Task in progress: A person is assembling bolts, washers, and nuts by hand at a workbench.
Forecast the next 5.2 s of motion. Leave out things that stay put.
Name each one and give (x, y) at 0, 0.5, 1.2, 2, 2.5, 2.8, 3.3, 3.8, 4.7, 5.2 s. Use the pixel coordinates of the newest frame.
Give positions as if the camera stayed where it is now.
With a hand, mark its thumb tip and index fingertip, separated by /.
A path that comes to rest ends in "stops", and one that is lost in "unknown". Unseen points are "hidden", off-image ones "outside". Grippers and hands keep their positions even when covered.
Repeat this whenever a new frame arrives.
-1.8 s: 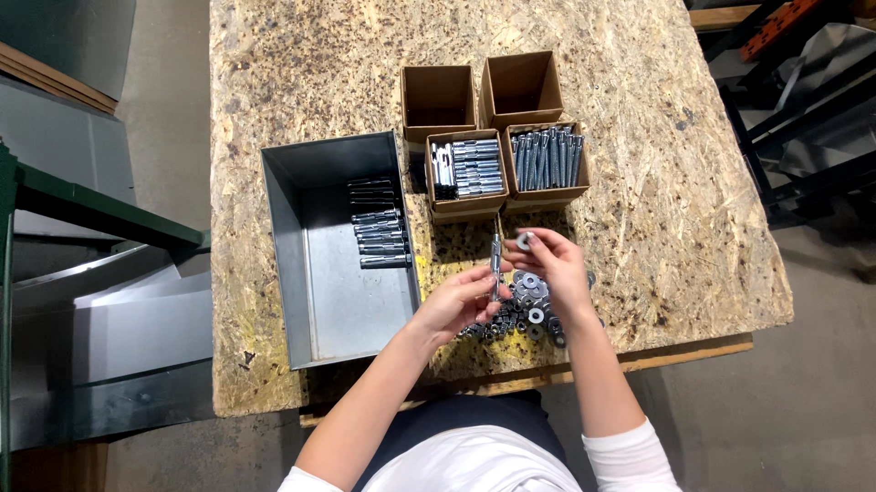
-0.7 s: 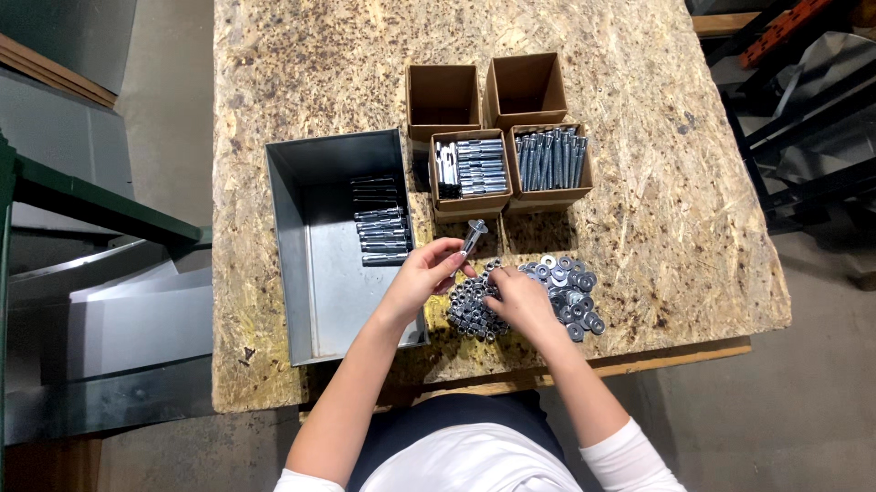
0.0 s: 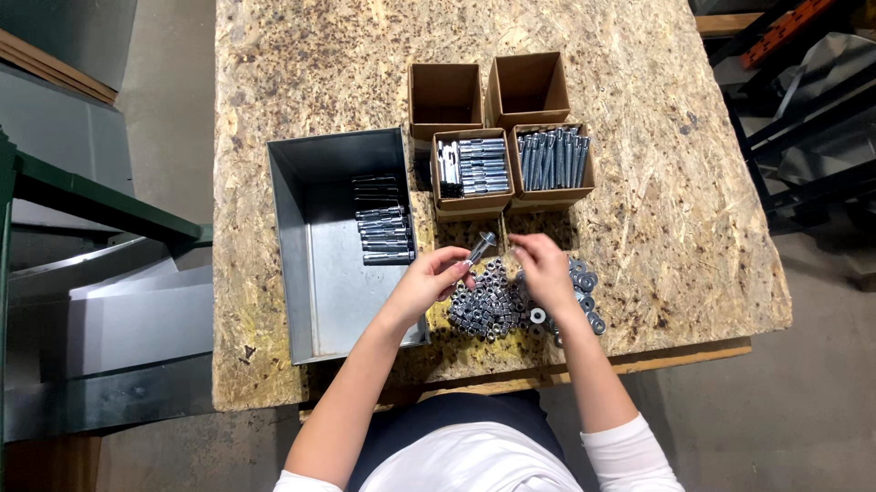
steel sleeve anchor bolt: (475, 254) (490, 274) (494, 286) (497, 278) (506, 280) (508, 280) (508, 273) (512, 278) (512, 270) (512, 269)
flat steel washer: (487, 239) (513, 258) (523, 265) (519, 259) (528, 260) (531, 260) (530, 256) hidden hidden hidden
steel hex nut: (512, 243) (518, 254) (527, 262) (523, 255) (533, 256) stops
left hand: (468, 264)/(478, 257) (480, 275)/(497, 272) (484, 286)/(497, 297) (485, 279)/(505, 277) (494, 284)/(508, 292) (493, 283)/(510, 291) (495, 278)/(512, 281) (500, 283)/(516, 284) (498, 277)/(515, 270) (496, 277)/(511, 270)
right hand: (512, 258)/(505, 249) (519, 253)/(509, 243) (526, 267)/(523, 255) (525, 251)/(515, 247) (533, 261)/(528, 250) (535, 257)/(532, 247) (536, 256)/(529, 247) (530, 255)/(532, 262) (533, 247)/(540, 261) (536, 250)/(534, 261)

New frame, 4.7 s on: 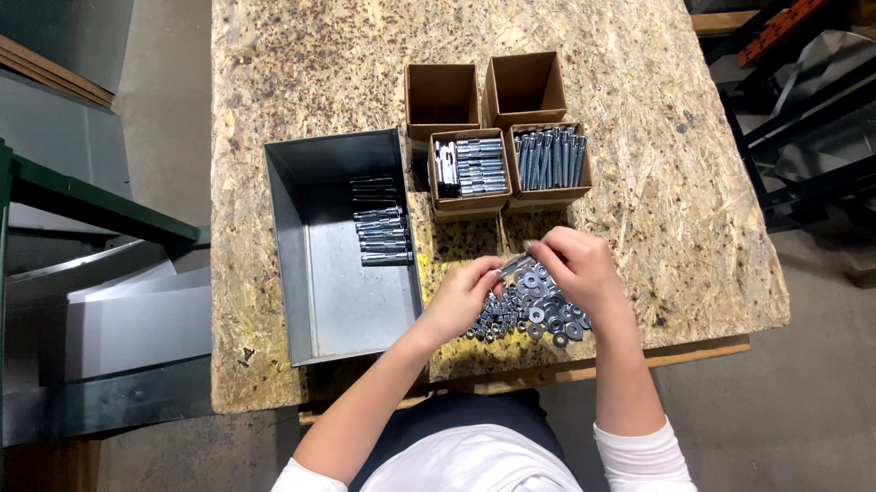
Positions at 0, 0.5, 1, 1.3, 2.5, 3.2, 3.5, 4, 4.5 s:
steel sleeve anchor bolt: (511, 267) (510, 266) (505, 259) (501, 255) (475, 274) (375, 283) (392, 289) (392, 281) (392, 269)
steel hex nut: (532, 251) (535, 252) (532, 253) (529, 251) (507, 264) (392, 281) (409, 287) hidden hidden
left hand: (497, 273)/(513, 266) (494, 274)/(510, 267) (483, 269)/(498, 257) (479, 268)/(495, 257) (466, 279)/(452, 287) (362, 289)/(366, 287) (384, 288)/(389, 285) (387, 282)/(395, 275) (384, 275)/(393, 268)
right hand: (531, 243)/(538, 257) (534, 246)/(532, 258) (530, 243)/(531, 274) (528, 246)/(526, 258) (509, 259)/(507, 282) (475, 272)/(478, 282) (481, 275)/(485, 285) (489, 281)/(493, 290) (498, 278)/(502, 289)

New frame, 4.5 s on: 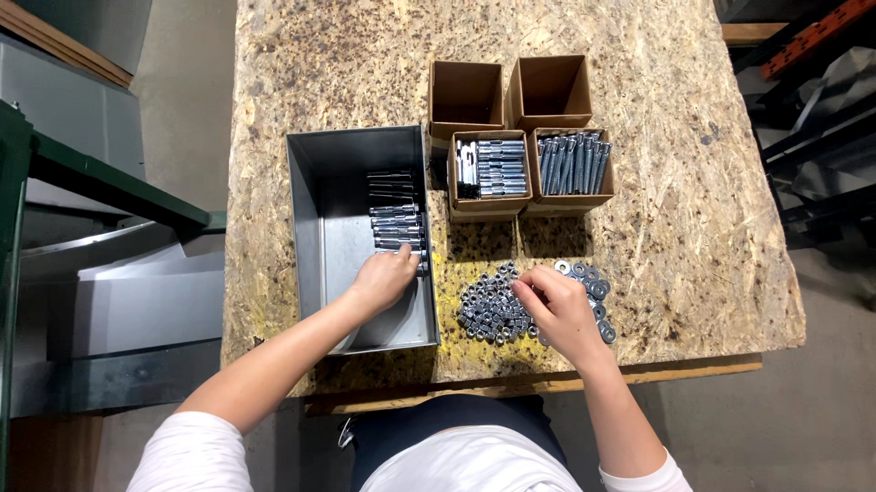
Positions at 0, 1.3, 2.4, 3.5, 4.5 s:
slotted steel sleeve: hidden (471, 150) (492, 186) (505, 236) (475, 239)
threaded steel bolt: hidden (594, 153) (600, 182) (514, 269) (478, 260)
left hand: (397, 271)/(406, 265) (486, 177)/(486, 166) (488, 193)/(489, 187) (520, 253)/(518, 236) (484, 267)/(492, 245)
right hand: (515, 282)/(519, 294) (579, 156)/(590, 135) (631, 189)/(635, 181) (517, 274)/(515, 266) (543, 297)/(546, 283)

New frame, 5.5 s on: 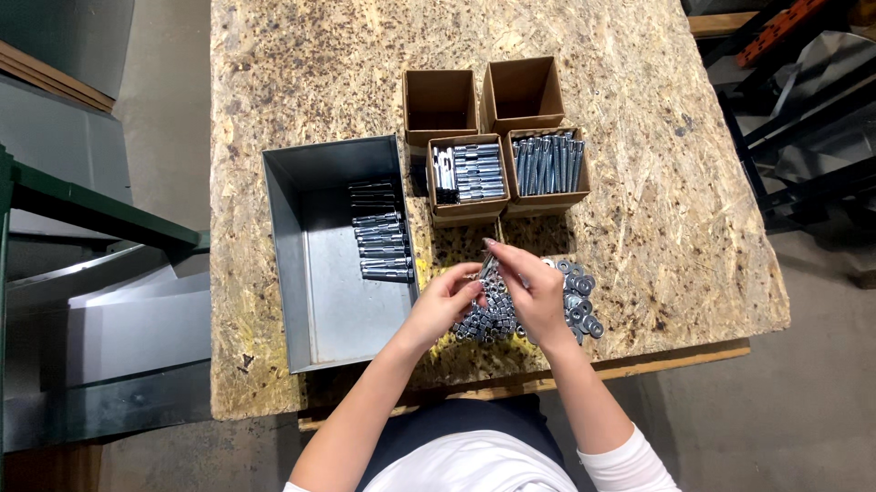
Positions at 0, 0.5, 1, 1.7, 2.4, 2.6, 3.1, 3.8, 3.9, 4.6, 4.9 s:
slotted steel sleeve: (486, 269) (466, 262) (472, 276) (480, 282) (487, 282) (483, 277) (479, 279) (474, 284) (474, 285) (467, 287) (460, 297)
threaded steel bolt: (482, 279) (462, 268) (468, 279) (476, 284) (483, 284) (479, 279) (475, 281) (471, 286) (471, 286) (465, 288) (458, 297)
flat steel washer: (491, 250) (474, 244) (490, 268) (497, 276) (507, 276) (503, 268) (498, 272) (492, 278) (492, 278) (486, 278) hidden
steel hex nut: hidden (487, 281) (500, 264) (502, 274) (511, 275) (510, 267) (505, 270) (503, 276) (500, 276) (492, 277) (483, 290)
left hand: (481, 283)/(492, 273) (460, 273)/(469, 259) (457, 291)/(469, 277) (458, 292)/(474, 284) (469, 291)/(481, 282) (462, 289)/(477, 282) (461, 289)/(474, 281) (454, 294)/(471, 284) (455, 295)/(471, 285) (450, 298)/(467, 287) (441, 307)/(458, 293)
right hand: (496, 263)/(485, 248) (486, 295)/(487, 281) (501, 276)/(498, 265) (499, 281)/(495, 272) (510, 262)/(517, 288) (517, 265)/(504, 264) (506, 276)/(501, 268) (502, 272)/(505, 287) (501, 276)/(496, 279) (493, 279)/(494, 287) (486, 291)/(483, 297)

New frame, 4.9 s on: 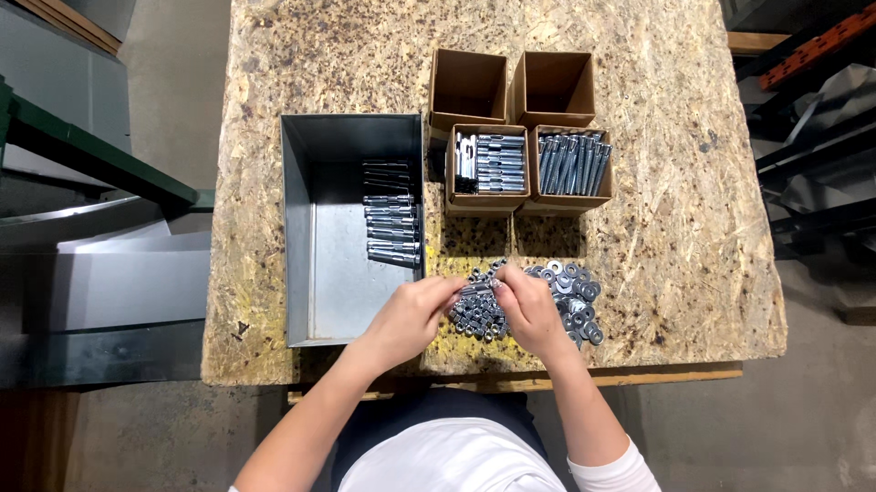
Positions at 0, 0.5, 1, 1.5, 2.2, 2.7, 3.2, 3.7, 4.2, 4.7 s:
slotted steel sleeve: (474, 287) (389, 275) (402, 280) (399, 271) stops
threaded steel bolt: (471, 287) (386, 275) (399, 280) (396, 271) stops
steel hex nut: (495, 283) (409, 275) (417, 282) (417, 273) hidden hidden hidden hidden hidden hidden
slotted steel sleeve: hidden hidden hidden hidden hidden hidden hidden (462, 137) (514, 143) (511, 218)
threaded steel bolt: hidden hidden hidden hidden hidden hidden (604, 159) (637, 178) (588, 226) (559, 238)
left hand: (454, 296)/(472, 283) (370, 280)/(377, 277) (383, 279)/(392, 277) (378, 273)/(380, 268) (441, 266)/(424, 265) (522, 293)/(523, 289) (492, 207)/(484, 208) (477, 152)/(474, 135) (499, 161)/(486, 156) (496, 225)/(492, 210)
right hand: (499, 284)/(494, 290) (522, 272)/(513, 277) (536, 274)/(527, 284) (537, 274)/(531, 283) (540, 291)/(541, 276) (601, 203)/(600, 200) (596, 164)/(609, 150) (667, 190)/(676, 189) (606, 248)/(604, 235) (584, 253)/(578, 239)

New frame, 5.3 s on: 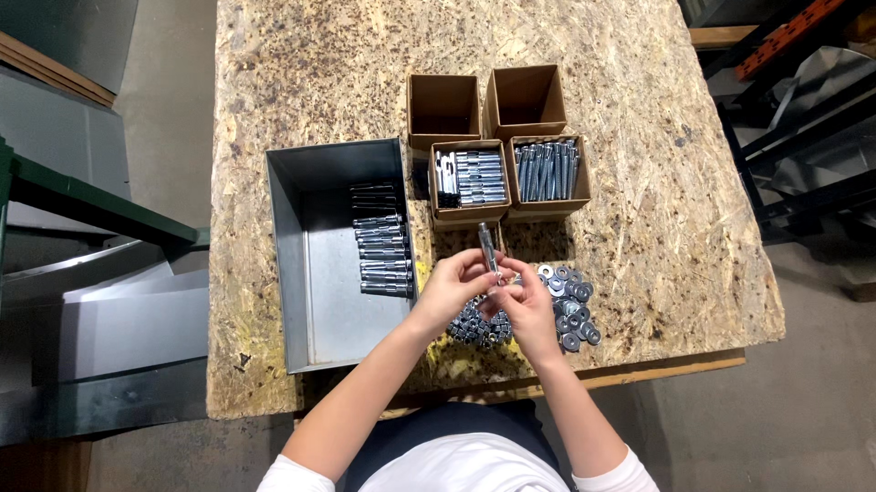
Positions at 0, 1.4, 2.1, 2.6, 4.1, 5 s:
slotted steel sleeve: (487, 247) (494, 286) (472, 271) (479, 282) (498, 299) (498, 288)
threaded steel bolt: (494, 271) (490, 291) (469, 276) (477, 287) (494, 304) (494, 292)
flat steel washer: hidden (504, 269) (480, 254) (489, 268) (511, 286) (512, 276)
steel hex nut: hidden hidden (493, 313) (506, 279) (514, 282) (517, 274)
left hand: (499, 277)/(502, 255) (489, 306)/(493, 285) (468, 292)/(472, 271) (472, 303)/(478, 283) (487, 318)/(497, 300) (485, 307)/(494, 288)
right hand: (486, 289)/(495, 261) (508, 274)/(504, 263) (490, 325)/(493, 310) (503, 288)/(510, 279) (508, 276)/(513, 286) (518, 272)/(509, 268)

